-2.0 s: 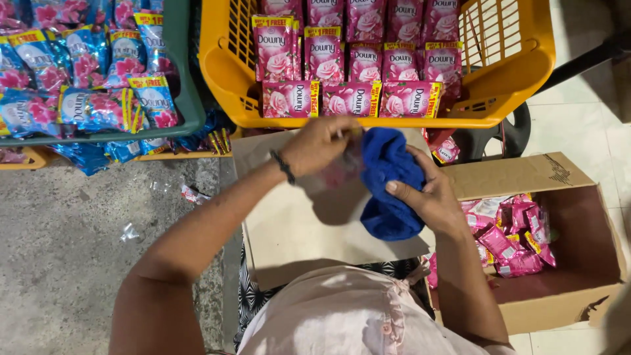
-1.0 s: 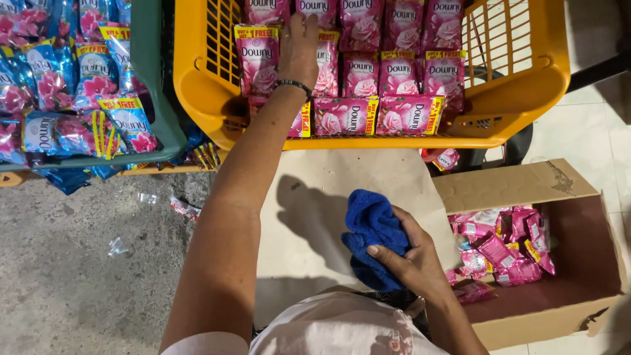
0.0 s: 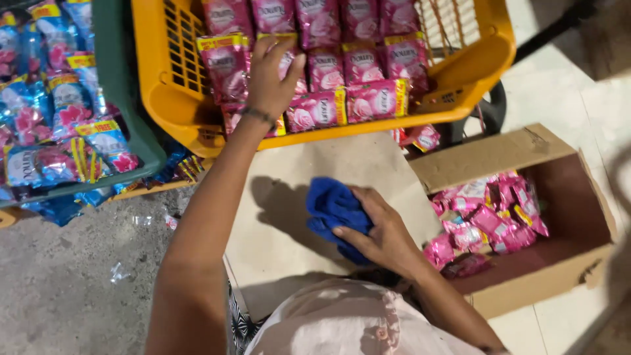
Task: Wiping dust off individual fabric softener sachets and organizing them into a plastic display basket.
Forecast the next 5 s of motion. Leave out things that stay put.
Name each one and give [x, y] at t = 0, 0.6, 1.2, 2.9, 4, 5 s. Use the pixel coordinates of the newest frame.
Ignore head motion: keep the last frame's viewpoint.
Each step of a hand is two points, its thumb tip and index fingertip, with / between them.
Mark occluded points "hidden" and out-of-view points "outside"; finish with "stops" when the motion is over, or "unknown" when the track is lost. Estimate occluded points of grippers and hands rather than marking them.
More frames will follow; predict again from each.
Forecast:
blue cloth: [337, 217] [328, 211] [322, 210] [323, 203] stops
pink Downy sachet: [281, 65] [295, 70] stops
left hand: [300, 63]/[293, 46] [357, 241]/[351, 207] [348, 234]/[335, 212] [346, 228]/[332, 210] [350, 227]/[338, 210] [352, 225]/[338, 204]
right hand: [339, 233]/[343, 191] [409, 226]/[421, 201] [426, 255]/[429, 248] [453, 221]/[442, 221] [419, 254]/[430, 242] [425, 255]/[428, 246]

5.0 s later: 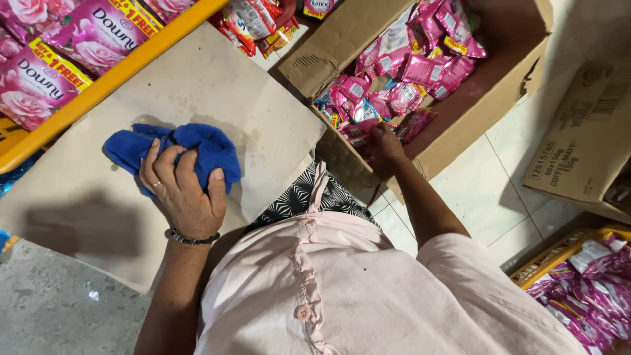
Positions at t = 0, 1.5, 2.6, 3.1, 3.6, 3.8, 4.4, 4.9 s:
pink Downy sachet: [367, 133] [334, 1] [412, 30] [419, 18] [340, 49] [350, 36] [354, 31] [361, 17]
right hand: [371, 142]/[372, 131] [342, 3]/outside outside outside [377, 19]/[341, 21] [389, 4]/[353, 9] [363, 31]/[362, 22] [355, 43]/[368, 4]

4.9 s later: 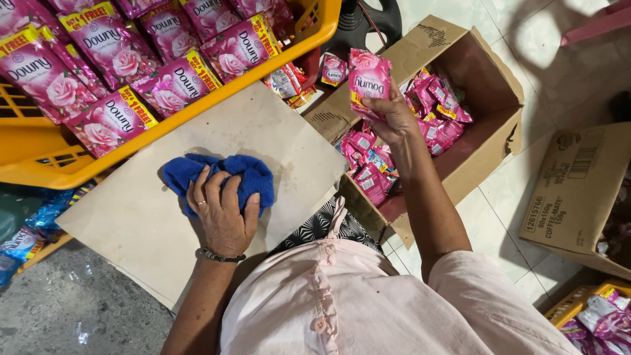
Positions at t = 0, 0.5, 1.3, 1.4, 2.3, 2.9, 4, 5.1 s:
pink Downy sachet: [370, 84] [369, 84] [363, 97] [360, 99] hidden hidden hidden hidden
right hand: [365, 102]/[375, 75] [367, 108]/[375, 73] [365, 106]/[369, 98] [363, 104]/[363, 103] [380, 141]/[379, 135] [361, 188]/[366, 181] [390, 129]/[401, 131] [412, 148]/[416, 144]

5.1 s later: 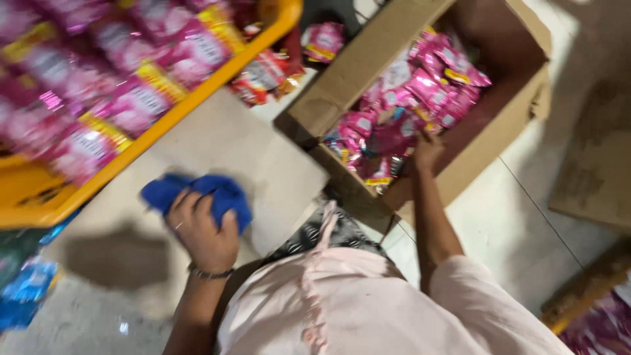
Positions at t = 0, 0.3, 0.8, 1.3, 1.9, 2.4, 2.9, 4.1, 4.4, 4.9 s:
blue cloth: [199, 199] [228, 217] [230, 275] [230, 275] [230, 275] [230, 275] [230, 275] [230, 275] [214, 288] [233, 286]
pink Downy sachet: hidden [487, 50] [198, 158] [211, 188] [181, 205] stops
pink Downy sachet: [396, 133] [443, 87] [214, 218] [214, 225] [184, 241] [185, 238] [173, 256] [147, 281] [147, 281] [188, 234]
pink Downy sachet: hidden hidden outside [56, 340] hidden hidden hidden hidden hidden hidden
left hand: [234, 212]/[214, 194] [253, 218]/[240, 221] [190, 285]/[180, 262] [154, 235]/[129, 218] [176, 245]/[131, 219] [175, 238]/[144, 215] [171, 250]/[150, 222] [98, 334]/[45, 328] [119, 313]/[76, 301] [217, 263]/[183, 222]
right hand: [420, 132]/[425, 127] [468, 86]/[470, 80] [222, 182]/[222, 176] [218, 198]/[217, 190] [238, 221]/[224, 211] [218, 160]/[206, 144] [224, 215]/[228, 210] [154, 289]/[133, 281] [228, 326]/[203, 302] [247, 298]/[223, 301]

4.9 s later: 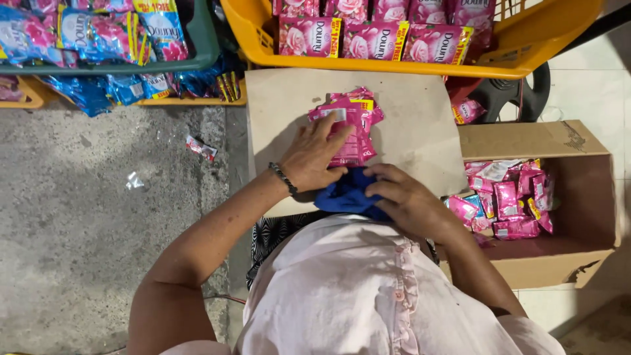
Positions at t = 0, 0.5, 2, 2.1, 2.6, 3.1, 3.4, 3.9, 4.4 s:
blue cloth: [352, 194] [363, 201] [399, 208] [415, 195] [375, 181] [352, 100] [343, 96] [352, 99] [416, 81]
pink Downy sachet: [341, 136] [346, 143] [310, 107] [310, 103] [323, 108] [337, 139] [374, 102] [366, 97] [336, 102]
left hand: [343, 172]/[352, 124] [360, 174]/[355, 116] [296, 91]/[315, 81] [284, 90]/[312, 81] [280, 87]/[322, 72] [306, 104]/[340, 94] [310, 106]/[346, 96] [310, 100]/[349, 90] [289, 87]/[318, 83]
right hand: [376, 205]/[365, 193] [377, 211]/[371, 168] [436, 214]/[422, 192] [444, 206]/[433, 182] [397, 199]/[385, 173] [355, 137]/[358, 106] [348, 127]/[347, 102] [356, 131]/[353, 103] [421, 108]/[424, 71]

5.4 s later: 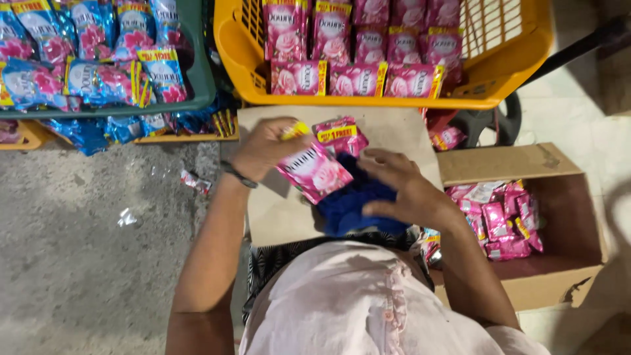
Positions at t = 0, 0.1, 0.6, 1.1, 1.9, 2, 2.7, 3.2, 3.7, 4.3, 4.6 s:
blue cloth: [360, 204] [364, 211] [374, 184] [377, 175] [377, 188] [372, 196] [328, 225] [338, 204] [344, 142] [301, 169] [333, 115]
pink Downy sachet: [312, 166] [329, 174] [405, 45] [379, 18] [369, 28] stops
pink Downy sachet: [339, 194] [339, 194] [339, 194] [339, 194] [313, 113] [318, 136] [214, 218] [115, 219] [142, 247] [218, 198] [285, 192]
left hand: [313, 140]/[307, 139] [336, 151]/[328, 148] [362, 156]/[356, 120] [372, 196]/[375, 161] [369, 205]/[370, 185] [366, 209]/[363, 195] [279, 138]/[322, 133] [243, 126]/[287, 101] [278, 130]/[322, 119] [274, 129]/[314, 106] [317, 148]/[341, 135]
right hand: [365, 209]/[358, 163] [363, 181]/[362, 145] [417, 52]/[413, 52] [387, 22]/[392, 4] [339, 144]/[335, 121] [337, 162]/[336, 133] [317, 197]/[319, 190] [338, 225]/[321, 210] [354, 165]/[355, 139] [306, 190]/[304, 168] [328, 134]/[337, 112]

